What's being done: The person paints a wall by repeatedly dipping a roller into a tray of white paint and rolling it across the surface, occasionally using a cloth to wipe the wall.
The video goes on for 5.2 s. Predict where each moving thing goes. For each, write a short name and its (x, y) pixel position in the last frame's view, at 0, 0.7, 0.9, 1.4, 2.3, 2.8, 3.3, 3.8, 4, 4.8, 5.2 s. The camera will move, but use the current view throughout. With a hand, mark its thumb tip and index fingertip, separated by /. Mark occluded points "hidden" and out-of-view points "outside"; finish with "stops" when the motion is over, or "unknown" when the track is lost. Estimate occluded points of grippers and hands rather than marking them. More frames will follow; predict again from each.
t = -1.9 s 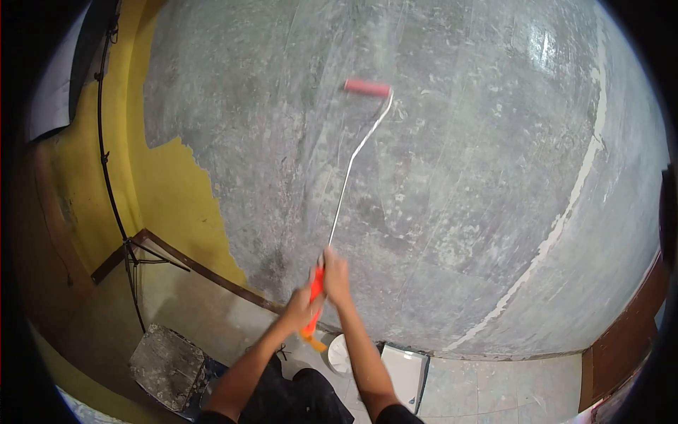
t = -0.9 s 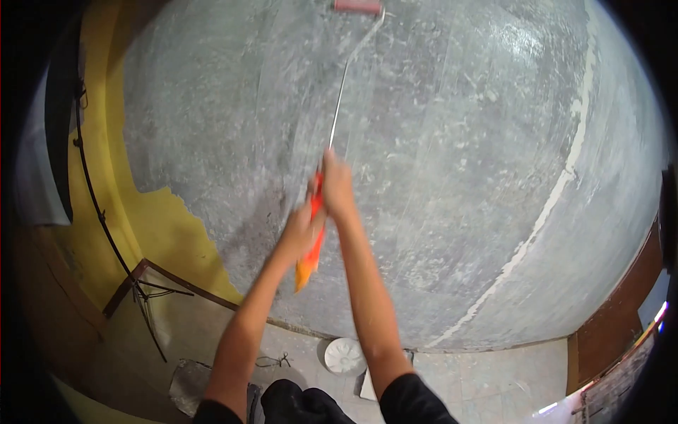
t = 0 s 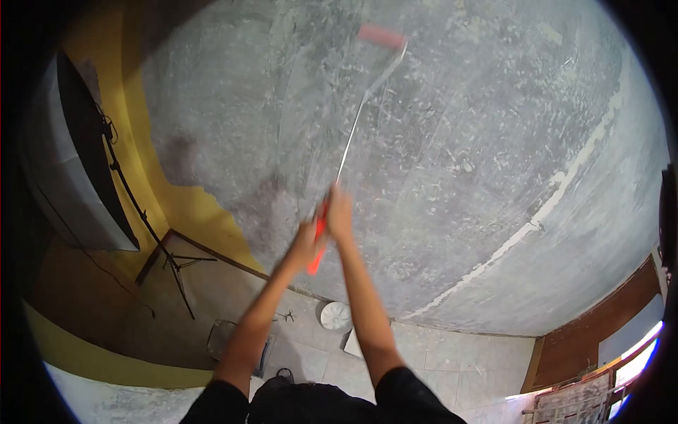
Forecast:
pink paint roller with orange handle: (353, 132) (326, 212) (326, 161) (297, 212) (288, 133) (310, 300) (283, 276) (295, 272) (292, 272) (294, 257) (295, 275)
left hand: (328, 231)/(324, 222) (301, 285)/(300, 279) (301, 255)/(300, 254) (290, 281)/(288, 271) (274, 204)/(273, 211) (287, 355)/(283, 360) (285, 331)/(284, 333) (286, 317)/(284, 314) (287, 321)/(286, 325) (289, 305)/(288, 309) (285, 318)/(284, 321)
right hand: (334, 189)/(325, 208) (307, 251)/(300, 268) (308, 215)/(301, 236) (289, 254)/(286, 270) (281, 163)/(274, 187) (294, 327)/(288, 338) (286, 283)/(280, 289) (291, 281)/(290, 287) (290, 282)/(288, 289) (292, 266)/(291, 273) (291, 281)/(289, 289)

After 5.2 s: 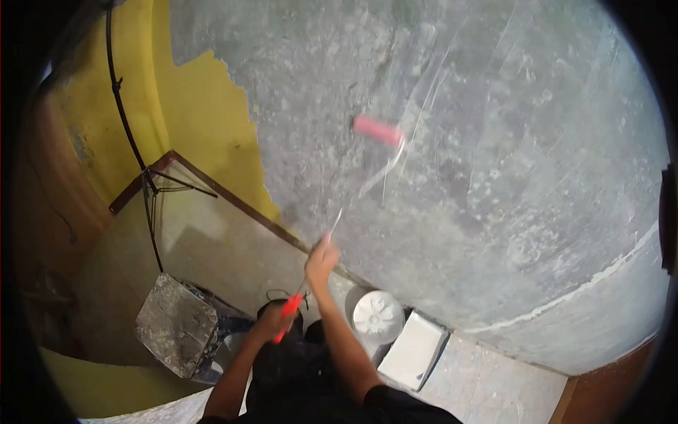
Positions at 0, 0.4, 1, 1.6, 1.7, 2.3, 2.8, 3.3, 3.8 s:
pink paint roller with orange handle: (338, 217) (318, 227) (337, 251) (316, 287) (312, 292) (350, 246) (349, 281) (371, 294) (392, 302)
small orange cloth: hidden (264, 315) (259, 335) (253, 357) (255, 357) (270, 358) (283, 358) (301, 362) (317, 364)
left hand: (296, 307)/(293, 311) (289, 312)/(287, 315) (290, 336)/(284, 338) (276, 374)/(268, 376) (276, 375)/(268, 376) (288, 367)/(279, 371) (303, 368)/(296, 380) (317, 375)/(309, 383) (341, 376)/(334, 385)
right hand: (329, 227)/(319, 245) (307, 228)/(305, 242) (325, 258)/(316, 274) (308, 292)/(300, 308) (307, 295)/(299, 309) (347, 245)/(331, 269) (348, 283)/(338, 300) (367, 302)/(356, 316) (386, 310)/(375, 324)

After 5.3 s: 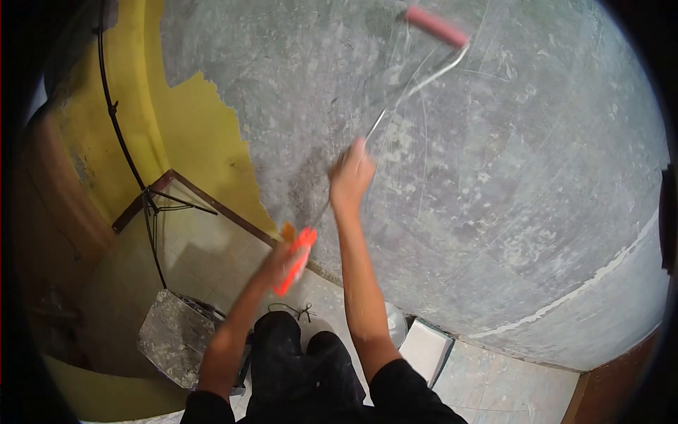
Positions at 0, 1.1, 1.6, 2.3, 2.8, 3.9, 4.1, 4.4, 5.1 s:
pink paint roller with orange handle: (369, 135) (319, 164) (320, 242) (294, 275) (282, 298) (296, 278) (284, 316) (283, 282) hidden
small orange cloth: (288, 232) (285, 341) (270, 344) (253, 346) hidden (273, 378) (273, 379) (273, 381) hidden
left hand: (300, 260)/(296, 274) (294, 280)/(297, 292) (283, 324)/(283, 336) (271, 343)/(270, 359) (267, 356)/(258, 362) (267, 349)/(273, 367) (273, 366)/(273, 376) (275, 383)/(273, 385) unknown
right hand: (354, 152)/(340, 177) (315, 171)/(312, 190) (306, 243)/(301, 258) (293, 273)/(286, 289) (287, 287)/(283, 298) (294, 281)/(289, 297) (280, 312)/(282, 306) (285, 279)/(280, 294) unknown

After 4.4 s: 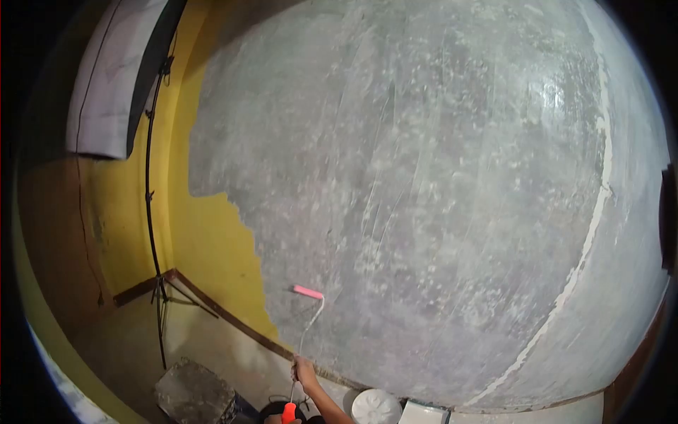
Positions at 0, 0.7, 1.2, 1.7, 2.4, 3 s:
pink paint roller with orange handle: (300, 350) (369, 105) (367, 217) (403, 73) (365, 58) (351, 6)
small orange cloth: (303, 399) (375, 222) (325, 324) (354, 134) (351, 85) (349, 50)
left hand: (297, 417)/outside (346, 176)/(352, 225) (328, 285)/(325, 319) (366, 132)/(362, 152) (332, 107)/(334, 129) (338, 35)/(343, 53)
right hand: (297, 354)/(293, 366) (382, 108)/(372, 123) (363, 217)/(355, 236) (402, 63)/(395, 72) (361, 55)/(355, 65) (350, 10)/(343, 22)

